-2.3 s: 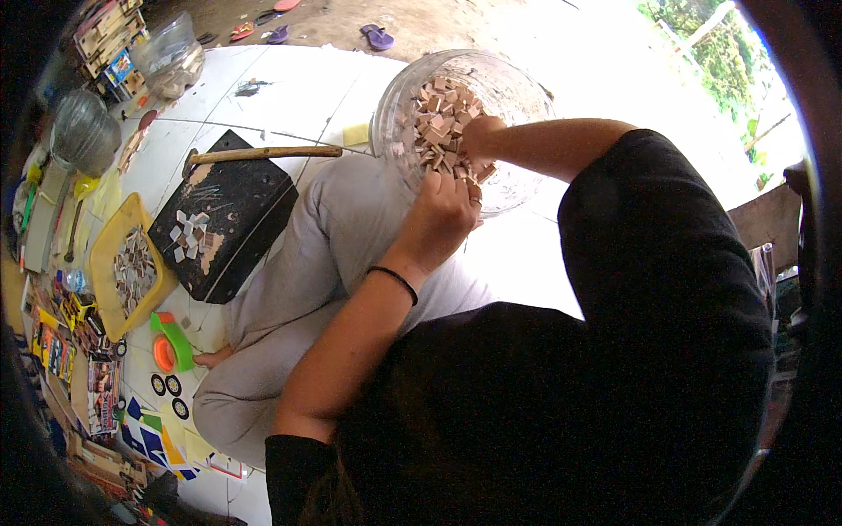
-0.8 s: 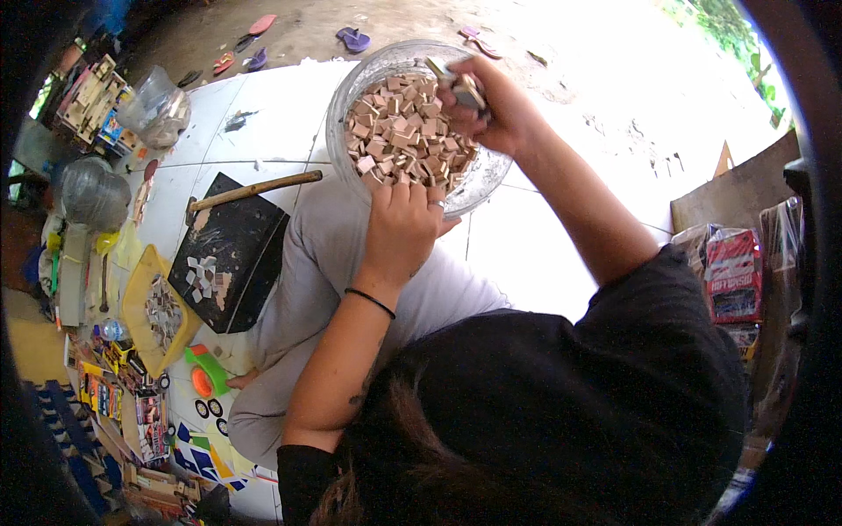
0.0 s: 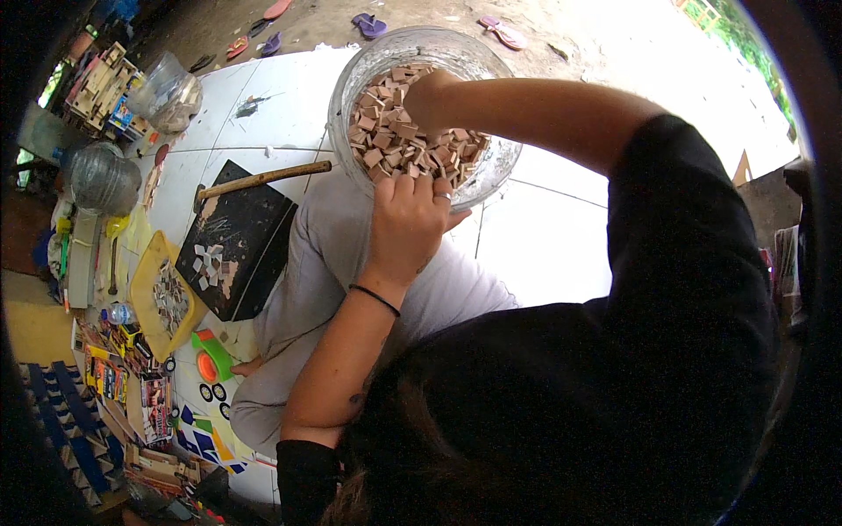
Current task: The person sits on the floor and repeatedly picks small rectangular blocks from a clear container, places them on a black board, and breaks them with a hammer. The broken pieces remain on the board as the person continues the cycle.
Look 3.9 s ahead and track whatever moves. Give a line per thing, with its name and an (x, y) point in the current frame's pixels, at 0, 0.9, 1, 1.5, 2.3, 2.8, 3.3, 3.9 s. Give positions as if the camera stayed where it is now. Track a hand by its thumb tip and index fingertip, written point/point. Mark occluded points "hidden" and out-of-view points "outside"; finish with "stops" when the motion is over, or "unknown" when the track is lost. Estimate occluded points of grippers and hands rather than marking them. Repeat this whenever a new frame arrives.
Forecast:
clear plastic container: (425, 118) (429, 125) (427, 125) (426, 128) (433, 119) (381, 70) (382, 79) (382, 79)
handful of small square blocks: hidden (398, 100) (438, 96) (419, 93) (404, 88) (388, 82) (203, 250) (201, 260)
left hand: (462, 215)/(434, 190) (461, 220)/(435, 200) (462, 221)/(435, 201) (460, 221)/(433, 201) (466, 218)/(441, 189) (448, 88)/(418, 41) (199, 297)/(189, 294) (217, 282)/(205, 279)
right hand: (438, 139)/(435, 117) (385, 114)/(387, 121) (416, 73)/(394, 91) (399, 129)/(407, 122) (452, 153)/(453, 140) (374, 48)/(365, 69) (198, 247)/(206, 249) (187, 261)/(193, 250)

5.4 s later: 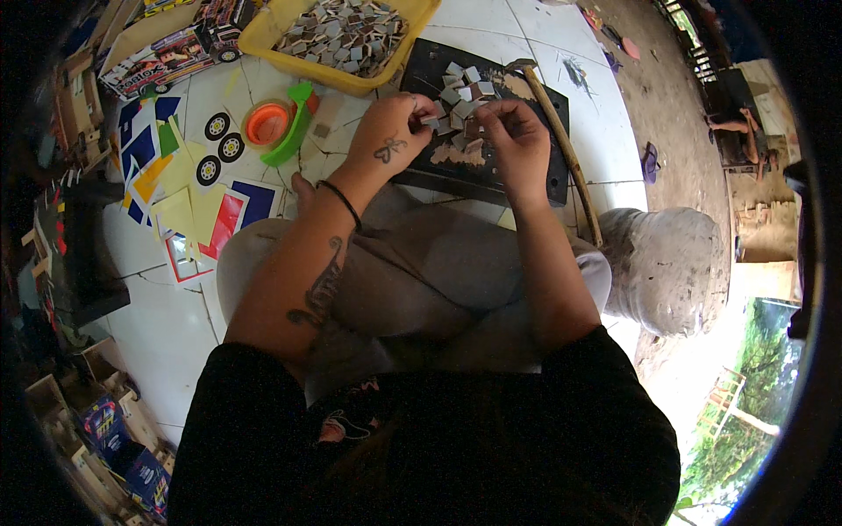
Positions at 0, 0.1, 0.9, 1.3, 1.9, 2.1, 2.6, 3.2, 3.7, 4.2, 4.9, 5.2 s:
wooden-handled hammer: (562, 138) (562, 138) (562, 138) (562, 138) (562, 138) (562, 138) (564, 117) (523, 191) (522, 198) (523, 200) (575, 144) (564, 131)
small grey square block: (429, 121) (429, 124) (440, 135) (439, 135) (439, 135) (441, 131) (440, 132) (434, 142) (434, 142) (432, 142) (433, 135) (390, 79)
left hand: (431, 130)/(431, 114) (430, 130)/(432, 116) (440, 143)/(428, 132) (436, 144)/(429, 132) (439, 141)/(431, 130) (440, 132)/(432, 126) (440, 131)/(434, 127) (441, 128)/(434, 127) (439, 130)/(433, 128) (440, 129)/(433, 128) (439, 131)/(434, 125) (399, 77)/(384, 68)
right hand: (480, 114)/(480, 113) (484, 112)/(486, 113) (452, 129)/(456, 126) (453, 128)/(456, 126) (449, 128)/(454, 123) (447, 131)/(452, 123) (574, 168)/(586, 144) (545, 266)/(556, 224) (546, 272)/(556, 232) (545, 274)/(556, 231) (583, 220)/(586, 190) (581, 171)/(582, 162)

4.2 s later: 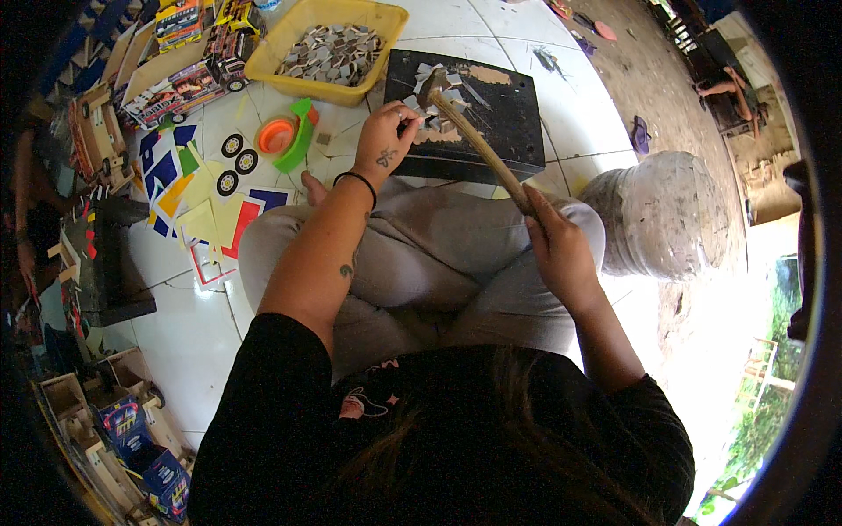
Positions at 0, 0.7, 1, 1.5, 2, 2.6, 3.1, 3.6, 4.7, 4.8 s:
wooden-handled hammer: (484, 149) (523, 99) (529, 103) (528, 115) stops
small grey square block: (416, 131) (415, 126) (374, 86) hidden hidden hidden hidden hidden hidden hidden
small grey square block: hidden hidden hidden (409, 107) (411, 111) (410, 127) (411, 127) (411, 126) (418, 125) (419, 124)
left hand: (420, 120)/(414, 120) (419, 121)/(415, 117) (380, 83)/(368, 78) (409, 115)/(395, 98) (413, 115)/(406, 107) (411, 131)/(406, 129) stops
right hand: (529, 223)/(529, 180) (557, 172)/(556, 146) (558, 140)/(559, 133) (498, 77)/(504, 67) (463, 40)/(463, 44) (423, 116)/(427, 115) (416, 118)/(420, 115) (415, 117)/(420, 114) (530, 139)/(530, 97) (547, 157)/(543, 112)

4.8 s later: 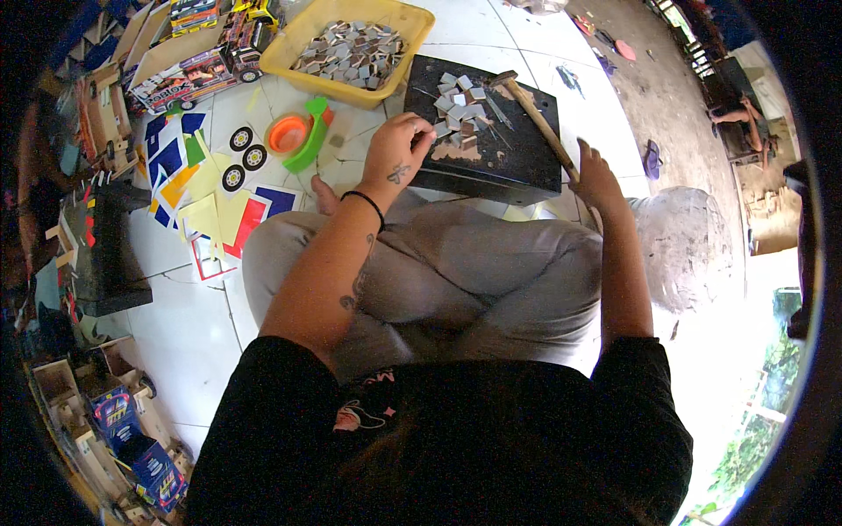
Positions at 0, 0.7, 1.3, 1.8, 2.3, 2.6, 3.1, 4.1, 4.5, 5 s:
wooden-handled hammer: (553, 138) (506, 165) (499, 175) (505, 162) (495, 170) (500, 159) (571, 128) (562, 139) stops
small grey square block: (438, 131) (433, 133) (432, 134) (432, 133) (433, 133) (433, 130) (421, 119) hidden hidden hidden
left hand: (431, 135)/(427, 134) (428, 128)/(428, 126) (429, 129)/(426, 129) (431, 127)/(428, 126) (430, 126)/(425, 126) (429, 126)/(425, 126) (426, 119)/(417, 109) (424, 141)/(422, 128) (436, 137)/(433, 129) (436, 138)/(429, 133)
right hand: (563, 176)/(563, 130) (545, 250)/(552, 208) (540, 252)/(545, 212) (542, 251)/(549, 207) (537, 254)/(538, 206) (538, 252)/(542, 205) (591, 179)/(597, 167) (498, 104)/(505, 102) (482, 109)/(478, 100) (449, 122)/(450, 119)

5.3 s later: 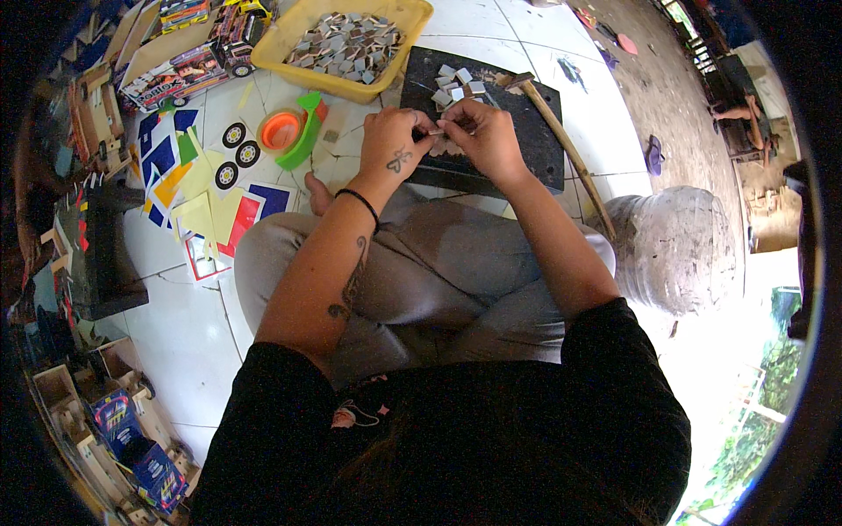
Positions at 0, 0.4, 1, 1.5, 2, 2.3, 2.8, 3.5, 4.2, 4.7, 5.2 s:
wooden-handled hammer: (563, 141) (563, 141) (570, 128) (515, 163) (521, 157) (522, 161) (509, 167) (513, 161) (524, 157) (573, 133) (564, 139)
small grey square block: (434, 133) (438, 130) (437, 138) (438, 140) (438, 140) (439, 141) (440, 136) hidden hidden (419, 107) hidden
left hand: (435, 138)/(428, 132) (437, 129)/(433, 125) (436, 128)/(433, 127) (437, 129)/(434, 127) (437, 129)/(433, 128) (438, 128)/(435, 126) (441, 126)/(433, 128) (439, 130)/(434, 128) (439, 129)/(434, 130) (421, 108)/(415, 101) (464, 140)/(451, 126)
right hand: (447, 124)/(446, 121) (458, 122)/(461, 110) (592, 203)/(592, 176) (560, 260)/(561, 211) (560, 259)/(561, 212) (563, 256)/(564, 212) (553, 262)/(555, 214) (552, 265)/(555, 218) (555, 258)/(558, 213) (592, 180)/(597, 167) (515, 143)/(516, 130)

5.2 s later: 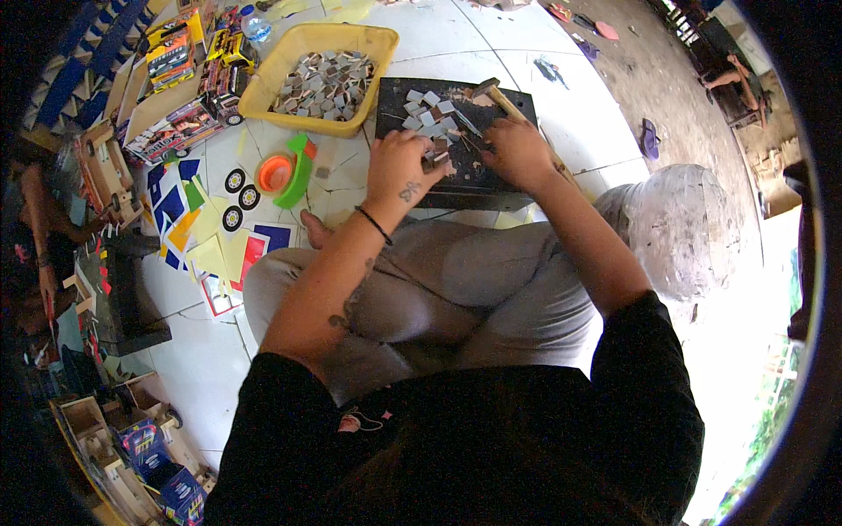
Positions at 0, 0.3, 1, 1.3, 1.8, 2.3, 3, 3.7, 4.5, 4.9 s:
wooden-handled hammer: (537, 138) (537, 138) (537, 138) (537, 138) (537, 138) (537, 138) (504, 162) (482, 182) (485, 173) (484, 162)
small grey square block: (438, 156) (428, 158) (417, 160) (419, 157) (418, 156) (418, 153) (420, 159) (424, 155) (415, 156) (416, 157)
left hand: (441, 160)/(426, 149) (431, 161)/(428, 152) (418, 165)/(412, 159) (418, 163)/(413, 159) (421, 162)/(414, 156) (420, 154)/(414, 150) (420, 151)/(415, 149) (420, 156)/(416, 155) (415, 150)/(410, 150) (415, 150)/(410, 149)
right hand: (494, 154)/(494, 141) (469, 144)/(481, 137) (441, 139)/(441, 133) (430, 143)/(434, 139) (425, 148)/(430, 142) (429, 144)/(430, 132) (555, 224)/(547, 190) (542, 256)/(535, 208) (536, 251)/(529, 204) (532, 246)/(521, 199)

